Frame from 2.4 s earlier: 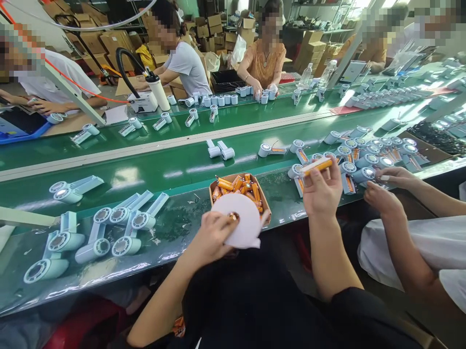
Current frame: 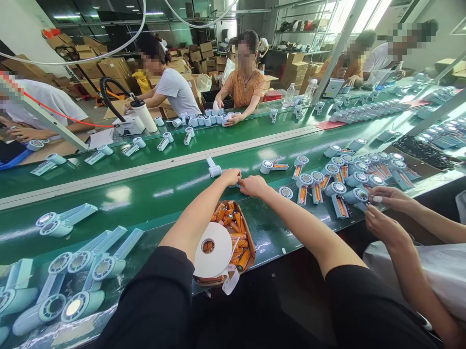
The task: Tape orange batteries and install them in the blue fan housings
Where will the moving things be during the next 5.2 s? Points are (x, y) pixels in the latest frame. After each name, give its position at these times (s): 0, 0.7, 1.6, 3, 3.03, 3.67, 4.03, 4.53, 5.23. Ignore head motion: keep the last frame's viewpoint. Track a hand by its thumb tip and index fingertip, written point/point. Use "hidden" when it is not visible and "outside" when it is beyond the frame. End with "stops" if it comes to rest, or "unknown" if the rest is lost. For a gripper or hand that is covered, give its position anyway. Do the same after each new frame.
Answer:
blue fan housing: (238, 180) (241, 177) (251, 178) (262, 171) (262, 171) (263, 169) (270, 175) stops
blue fan housing: (214, 169) (214, 169) (214, 169) (214, 169) (214, 169) (214, 169) (237, 159) (190, 177) (151, 253)
pair of blue fan housings: (63, 221) (63, 221) (63, 221) (63, 221) (63, 221) (63, 221) (63, 221) (113, 209) (102, 273)
right hand: (242, 189)/(240, 185) (244, 180)/(241, 180) (255, 176)/(250, 175) (262, 174)/(260, 175) (262, 175)/(260, 175) (264, 168)/(259, 164) (234, 167)/(232, 159) (194, 186)/(195, 174) (174, 236)/(174, 230)

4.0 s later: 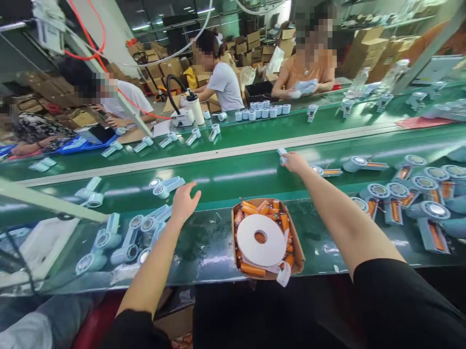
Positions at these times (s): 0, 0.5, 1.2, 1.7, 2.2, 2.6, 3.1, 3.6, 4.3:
white tape roll: (261, 238) (261, 238) (261, 238) (247, 236) (179, 230) (222, 240) (231, 248) (236, 252) (255, 243)
blue fan housing: (283, 156) (232, 171) (201, 233) stops
pair of blue fan housings: (165, 187) (170, 188) (171, 238) (172, 263) stops
orange battery: hidden hidden hidden hidden hidden (274, 239) (271, 233) (276, 237) (351, 256)
left hand: (197, 193)/(195, 188) (176, 194)/(172, 182) (205, 262)/(216, 238) (243, 262)/(254, 241) (209, 257)/(195, 233) (225, 265)/(223, 249) (215, 269)/(233, 251) (232, 272)/(245, 255) (213, 227)/(205, 222)
right hand: (277, 165)/(276, 155) (240, 178)/(240, 166) (222, 222)/(221, 217) (279, 241)/(278, 239) (253, 302)/(251, 288) (267, 244)/(261, 229) (268, 250)/(269, 231) (269, 247)/(272, 226) (347, 255)/(353, 242)

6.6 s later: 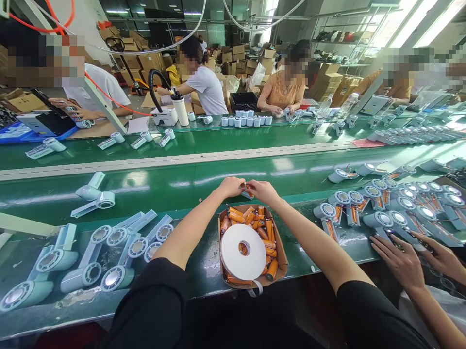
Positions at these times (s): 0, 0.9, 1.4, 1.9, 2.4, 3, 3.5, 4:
white tape roll: (243, 250) (243, 250) (243, 250) (243, 250) (243, 250) (243, 250) (224, 245) (192, 244)
blue fan housing: (245, 192) (251, 191) (253, 189) (255, 188) (262, 187) (269, 184) (286, 206) (286, 206)
orange battery: (248, 188) hidden hidden hidden hidden (277, 188) (297, 213) (297, 213)
left hand: (243, 189)/(243, 187) (247, 194)/(245, 188) (251, 187)/(249, 182) (255, 186)/(252, 180) (258, 184)/(256, 179) (262, 207)/(264, 197) (230, 275)/(228, 246) (201, 266)/(194, 250)
right hand: (245, 190)/(243, 187) (254, 192)/(249, 189) (258, 191)/(253, 188) (255, 192)/(250, 188) (262, 186)/(260, 189) (270, 194)/(265, 187) (262, 288)/(250, 273) (230, 223)/(228, 219)

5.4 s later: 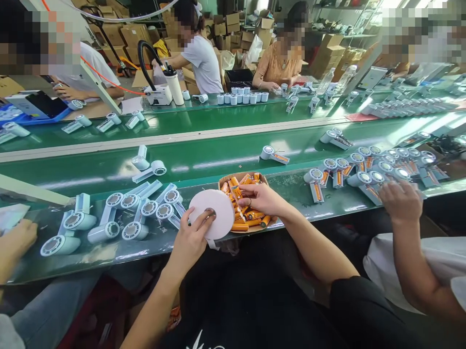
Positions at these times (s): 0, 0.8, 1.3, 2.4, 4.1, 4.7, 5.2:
white tape roll: (211, 214) (245, 248) (245, 204) stops
blue fan housing: (151, 171) (151, 171) (161, 168) (234, 169) (248, 159) (258, 161) (274, 154)
orange battery: (246, 194) (289, 165) (303, 192) (301, 170) (265, 150) (283, 150) (283, 150)
left hand: (196, 233)/(216, 218) (228, 256)/(246, 237) (179, 169)/(174, 170) (222, 176)/(230, 174) unknown
right hand: (235, 204)/(231, 190) (284, 167)/(287, 167) (304, 198)/(308, 189) (288, 186)/(290, 177) (243, 169)/(241, 168) (271, 169)/(268, 166) (272, 171)/(268, 172)

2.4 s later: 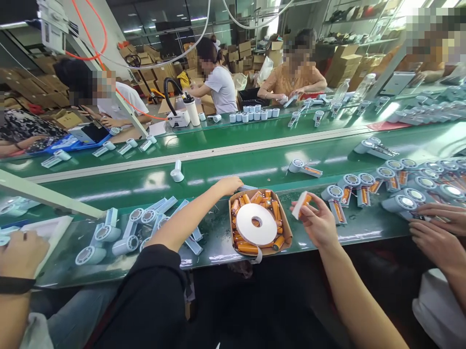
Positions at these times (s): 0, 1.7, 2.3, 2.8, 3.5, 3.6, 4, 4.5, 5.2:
white tape roll: (256, 224) (256, 224) (256, 224) (256, 222) (210, 205) (219, 208) (218, 214) (235, 223) (240, 219)
blue fan housing: (244, 187) (257, 177) (266, 179) (304, 161) stops
orange battery: (302, 204) (270, 175) (285, 179) stops
orange battery: hidden hidden hidden hidden hidden hidden (271, 198) (269, 209) (271, 214)
right hand: (301, 206)/(304, 195) (254, 185)/(252, 183) (284, 185)/(281, 181) (284, 188)/(280, 189) (251, 219)/(248, 217) (253, 212)/(250, 203) (266, 200)/(262, 200) (269, 211)/(259, 216) (263, 228)/(260, 222)

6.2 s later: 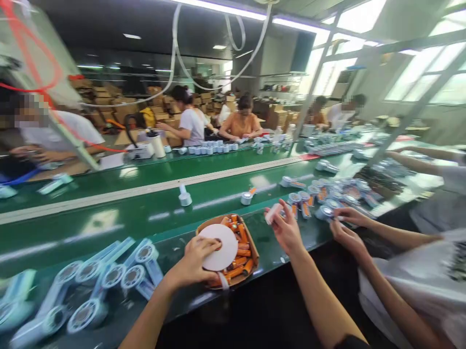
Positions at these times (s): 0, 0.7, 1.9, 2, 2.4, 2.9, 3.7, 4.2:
blue fan housing: (184, 196) (199, 194) (222, 208) (224, 209) (224, 208) (225, 206) (234, 207) (238, 206)
orange battery: (275, 212) (290, 247) (229, 202) (229, 203) (226, 209) hidden hidden (247, 206)
left hand: (211, 279)/(221, 253) (199, 194)/(197, 198) (221, 214)/(220, 210) (222, 213)/(220, 210) (225, 207)/(224, 205) (229, 205)/(227, 202) (237, 206)/(236, 204) (240, 211)/(238, 211)
right hand: (273, 215)/(277, 204) (292, 247)/(297, 240) (226, 203)/(225, 199) (226, 205)/(224, 201) (228, 211)/(224, 209) (227, 211)/(227, 211) (233, 210)/(234, 210) (247, 204)/(246, 207)

